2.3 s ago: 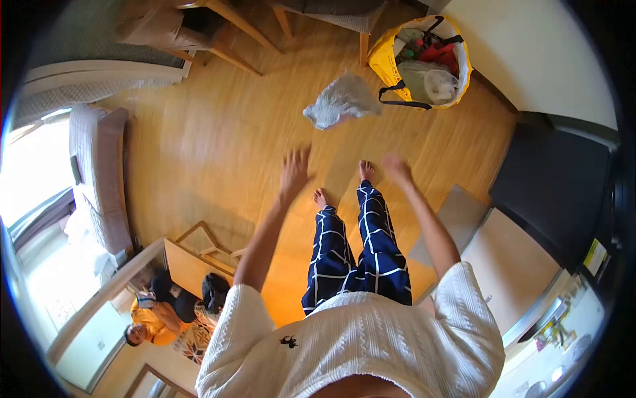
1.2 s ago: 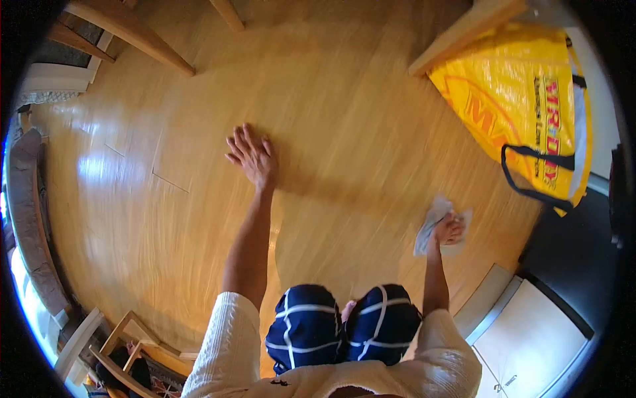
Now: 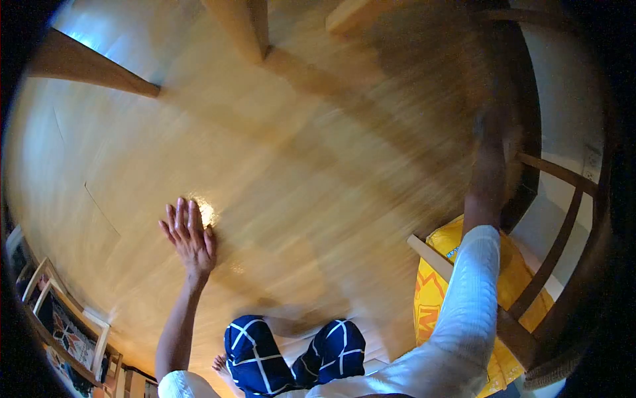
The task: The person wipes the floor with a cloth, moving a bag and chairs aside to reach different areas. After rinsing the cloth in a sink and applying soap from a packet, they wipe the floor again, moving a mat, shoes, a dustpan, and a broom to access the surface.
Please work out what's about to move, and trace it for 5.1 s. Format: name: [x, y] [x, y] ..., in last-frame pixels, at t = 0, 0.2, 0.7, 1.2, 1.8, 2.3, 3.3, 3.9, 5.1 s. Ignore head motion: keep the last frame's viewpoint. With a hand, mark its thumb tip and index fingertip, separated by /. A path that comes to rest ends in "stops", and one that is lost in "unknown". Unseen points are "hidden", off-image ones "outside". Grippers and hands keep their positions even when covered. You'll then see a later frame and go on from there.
light grey cleaning cloth: [494, 129] [397, 39] [436, 163] [392, 327] [397, 328] [399, 329] [430, 236] [461, 317] [444, 315]
yellow shopping bag: [467, 298] [467, 298] [467, 298] [467, 298] [467, 298] [478, 286] [359, 330] [375, 337] [473, 232]
right hand: [482, 115]/[485, 110] [438, 49]/[440, 40] [425, 144]/[440, 144] [393, 302]/[406, 300] [392, 336]/[402, 333] [400, 323]/[412, 320] [438, 270]/[450, 252] [460, 305]/[460, 310] [450, 309]/[453, 308]

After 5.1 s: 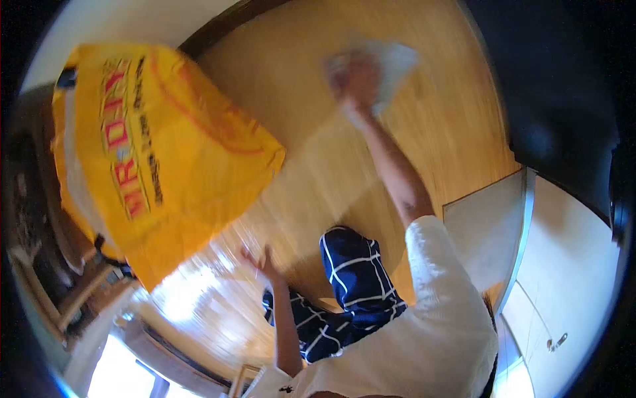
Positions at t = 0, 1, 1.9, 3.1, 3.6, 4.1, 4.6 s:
light grey cleaning cloth: [372, 75] [486, 156] [422, 201] [288, 283] [289, 303] [418, 318] [370, 231]
left hand: [269, 240]/[253, 234] [303, 197]/[281, 190] [240, 307]/[232, 311] [254, 330]/[247, 331] [255, 328]/[249, 331] [280, 331]/[270, 332] [333, 338]/[331, 337]
right hand: [336, 74]/[351, 58] [477, 139]/[492, 139] [405, 202]/[419, 187] [278, 283]/[281, 273] [286, 309]/[274, 302] [406, 320]/[415, 310] [340, 235]/[346, 219]

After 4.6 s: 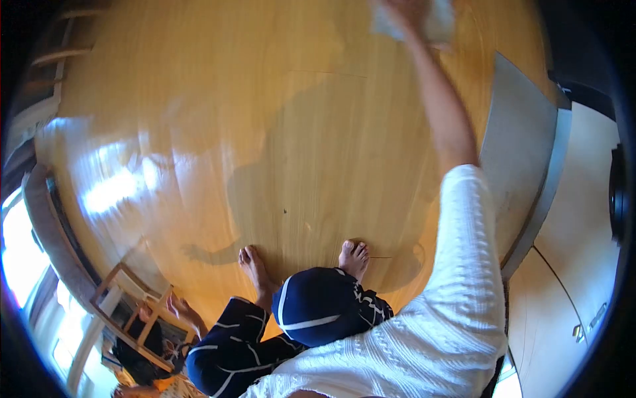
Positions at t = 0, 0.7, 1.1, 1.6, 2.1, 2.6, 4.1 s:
light grey cleaning cloth: [415, 18] [411, 191] [161, 159] [132, 225] [98, 185] [100, 164] [103, 179]
left hand: [254, 251]/[250, 249] [173, 267]/[164, 268] [164, 265]/[157, 270] stops
right hand: outside [393, 180]/[414, 164] [150, 163]/[149, 140] [138, 233]/[130, 225] [100, 195]/[95, 185] [111, 178]/[105, 170] [99, 188]/[94, 180]

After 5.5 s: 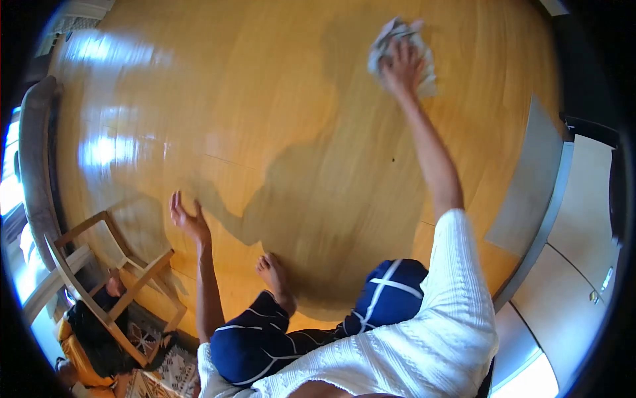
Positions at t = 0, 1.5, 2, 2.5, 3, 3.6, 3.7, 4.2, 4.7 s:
light grey cleaning cloth: [401, 57] [460, 236] [328, 174] [423, 162] [159, 219] [163, 231] [181, 241] [189, 293] [188, 290]
left hand: [202, 199]/[181, 191] [387, 166]/[386, 104] [303, 221]/[288, 196] [241, 297]/[205, 292] [238, 301]/[203, 294] [235, 302]/[204, 298] [228, 302]/[204, 305] [242, 354]/[243, 358] [242, 353]/[243, 357]
right hand: [379, 69]/[389, 46] [450, 230]/[474, 215] [314, 201]/[310, 176] [400, 145]/[421, 131] [160, 230]/[150, 223] [165, 236]/[152, 227] [183, 249]/[170, 237] [197, 299]/[186, 294] [194, 292]/[182, 292]

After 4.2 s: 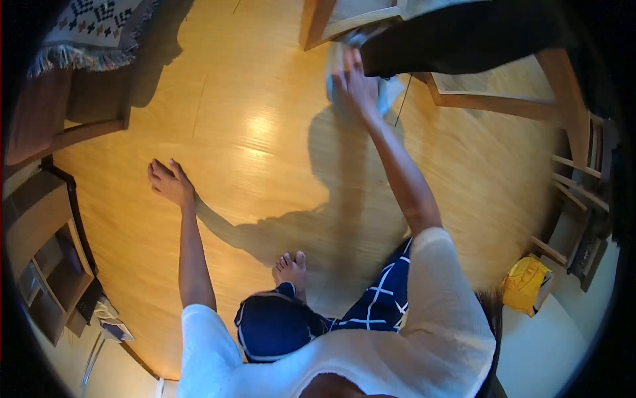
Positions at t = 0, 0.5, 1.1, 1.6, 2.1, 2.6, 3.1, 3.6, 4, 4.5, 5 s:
light grey cleaning cloth: [362, 85] [360, 81] [198, 70] outside outside [297, 1] [277, 109] [150, 122] [365, 73] [428, 224] [199, 203]
left hand: [171, 161]/[153, 160] [169, 157]/[153, 157] [149, 132]/[131, 138] [150, 132]/[131, 137] [149, 135]/[132, 139] [152, 132]/[133, 137] [140, 208]/[134, 215] [144, 210]/[135, 220] [140, 208]/[133, 218] [139, 206]/[132, 216] [122, 223]/[118, 229]
right hand: [339, 92]/[350, 71] [346, 86]/[352, 61] [182, 87]/[180, 58] outside outside outside [269, 120]/[278, 95] [150, 144]/[150, 123] [341, 63]/[360, 47] [424, 204]/[434, 204] [206, 218]/[203, 198]

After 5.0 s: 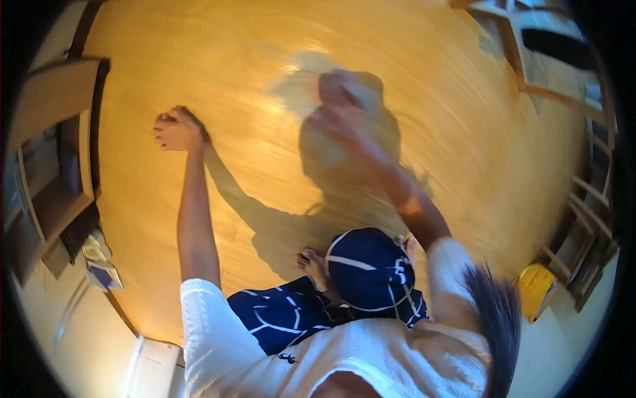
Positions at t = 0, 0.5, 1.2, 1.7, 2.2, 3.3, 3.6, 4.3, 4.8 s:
light grey cleaning cloth: [323, 92] [315, 95] outside [104, 27] [104, 38] [119, 151] [171, 211] [128, 183] [177, 141]
left hand: [170, 112]/[157, 123] [142, 146]/[130, 162] [130, 85]/[117, 94] [131, 85]/[116, 95] [129, 87]/[114, 95] [160, 247]/[167, 263] stops
right hand: [325, 113]/[331, 88] [288, 84]/[316, 65] outside [91, 34]/[93, 21] [102, 53]/[95, 52] [111, 164]/[109, 147] [178, 220]/[163, 211] [126, 186]/[117, 175] [191, 159]/[172, 148]

